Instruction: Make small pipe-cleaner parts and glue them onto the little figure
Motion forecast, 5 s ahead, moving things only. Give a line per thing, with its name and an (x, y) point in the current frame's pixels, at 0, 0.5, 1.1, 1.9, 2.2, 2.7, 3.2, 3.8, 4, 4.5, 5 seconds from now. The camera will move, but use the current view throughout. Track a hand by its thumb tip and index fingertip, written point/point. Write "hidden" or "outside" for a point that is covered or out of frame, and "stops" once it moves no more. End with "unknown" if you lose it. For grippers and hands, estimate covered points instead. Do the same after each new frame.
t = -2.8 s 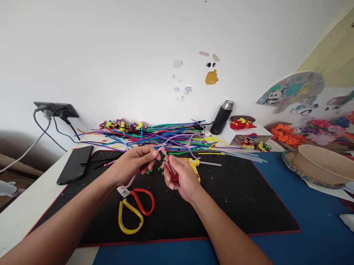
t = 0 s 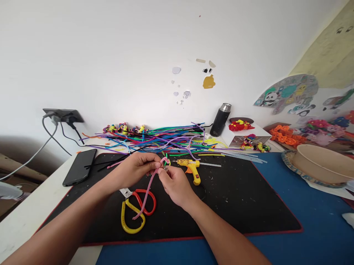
pink pipe cleaner: (149, 188) (147, 189) (146, 189) (144, 188) (143, 185) (154, 157) (153, 168) stops
red lighter: (165, 166) (165, 167) (164, 167) (164, 169) (163, 169) (161, 173) (159, 176) (157, 179) stops
left hand: (162, 163)/(160, 172) (161, 165)/(159, 173) (158, 166)/(157, 173) (158, 164)/(154, 172) (157, 160)/(153, 168) (153, 154)/(146, 164) (153, 162)/(143, 170) (153, 164)/(146, 172) stops
right hand: (157, 168)/(166, 181) (156, 170)/(165, 181) (156, 170)/(165, 180) (156, 169)/(165, 180) (155, 170)/(163, 182) (156, 168)/(166, 180) (150, 177)/(162, 188) (149, 182)/(161, 190) stops

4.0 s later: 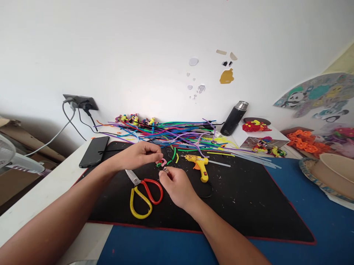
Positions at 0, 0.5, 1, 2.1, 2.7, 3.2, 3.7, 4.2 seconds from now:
pink pipe cleaner: (163, 162) (164, 163) (164, 162) (148, 171) (155, 171) (155, 174) (151, 172) (154, 173)
red lighter: (166, 172) (165, 171) (165, 170) (181, 156) (184, 155) stops
left hand: (165, 157)/(156, 164) (166, 158)/(157, 166) (165, 159)/(155, 165) (170, 149)/(166, 155) (176, 156)/(170, 162) (174, 156)/(173, 160) (174, 152)/(168, 159) (176, 152)/(170, 162)
right hand: (158, 173)/(169, 182) (159, 172)/(169, 183) (159, 172)/(168, 183) (173, 154)/(178, 163) (177, 152)/(179, 160) stops

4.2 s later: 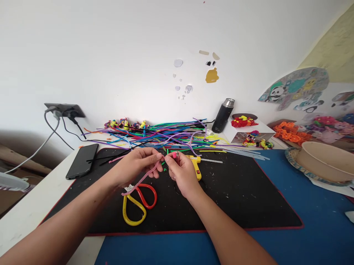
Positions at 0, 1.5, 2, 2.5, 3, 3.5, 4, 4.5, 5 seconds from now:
pink pipe cleaner: (144, 177) (145, 196) (149, 192) (154, 192) (157, 188) (158, 189) (152, 185) (141, 175) (135, 170)
red lighter: (174, 156) (177, 156) (178, 156) (175, 157) (180, 154) (180, 154) (178, 154) (158, 170) (164, 176)
left hand: (165, 154)/(160, 164) (168, 163)/(160, 172) (168, 164)/(161, 172) (168, 165)/(161, 169) (169, 161)/(162, 162) (170, 163)/(164, 164) (164, 155)/(159, 158) (152, 144)/(148, 148) (148, 142)/(144, 146)
right hand: (166, 155)/(168, 160) (166, 155)/(166, 161) (166, 155)/(167, 161) (165, 156)/(167, 162) (170, 152)/(167, 157) (170, 152)/(168, 158) (168, 154)/(167, 159) (158, 174)/(155, 172) (130, 207)/(137, 192)

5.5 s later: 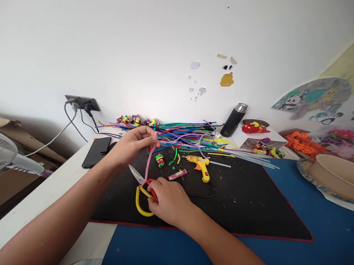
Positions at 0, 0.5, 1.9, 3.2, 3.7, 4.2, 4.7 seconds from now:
pink pipe cleaner: (149, 160) (118, 145) (141, 156) (141, 164) (149, 168) (155, 166) (160, 167)
red and yellow scissors: (144, 188) (149, 190) (181, 169) (175, 173) (177, 172) (178, 172) (180, 173)
left hand: (160, 137)/(155, 140) (126, 118)/(124, 119) (160, 134)/(156, 137) (162, 138)/(158, 137) (167, 145)/(163, 143) (170, 147)/(164, 146) (174, 149)/(167, 149)
right hand: (150, 199)/(149, 192) (150, 188)/(150, 185) (179, 160)/(166, 164) (172, 165)/(160, 173) (174, 161)/(163, 170) (176, 160)/(164, 169) (176, 159)/(166, 169)

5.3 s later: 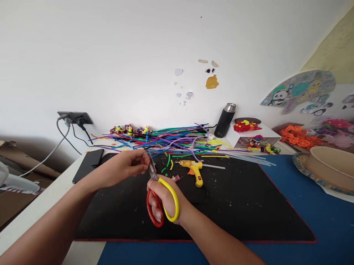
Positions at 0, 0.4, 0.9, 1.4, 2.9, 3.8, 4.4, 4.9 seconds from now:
pink pipe cleaner: (101, 181) (73, 185) (76, 185) (94, 175) (104, 195) (136, 195) (130, 201) (132, 202)
red and yellow scissors: (159, 188) (155, 194) (156, 193) (149, 201) (136, 205) stops
left hand: (149, 169)/(147, 168) (141, 178)/(143, 176) (138, 179)/(143, 178) (133, 156)/(137, 152) (136, 167)/(136, 165) (161, 163)/(155, 164) (162, 161)/(158, 167) (163, 163)/(159, 168)
right hand: (146, 179)/(150, 187) (143, 188)/(145, 195) (143, 191)/(145, 196) (129, 199)/(135, 204) (150, 178)/(149, 182) (160, 159)/(161, 163) (164, 157)/(165, 162) (162, 159)/(164, 164)

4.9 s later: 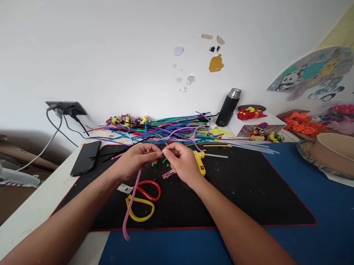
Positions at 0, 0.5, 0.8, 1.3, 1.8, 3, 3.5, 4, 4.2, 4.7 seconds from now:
pink pipe cleaner: (133, 194) (133, 194) (134, 196) (137, 196) (130, 200) (132, 200) (130, 201) (135, 201) (129, 202) (129, 203)

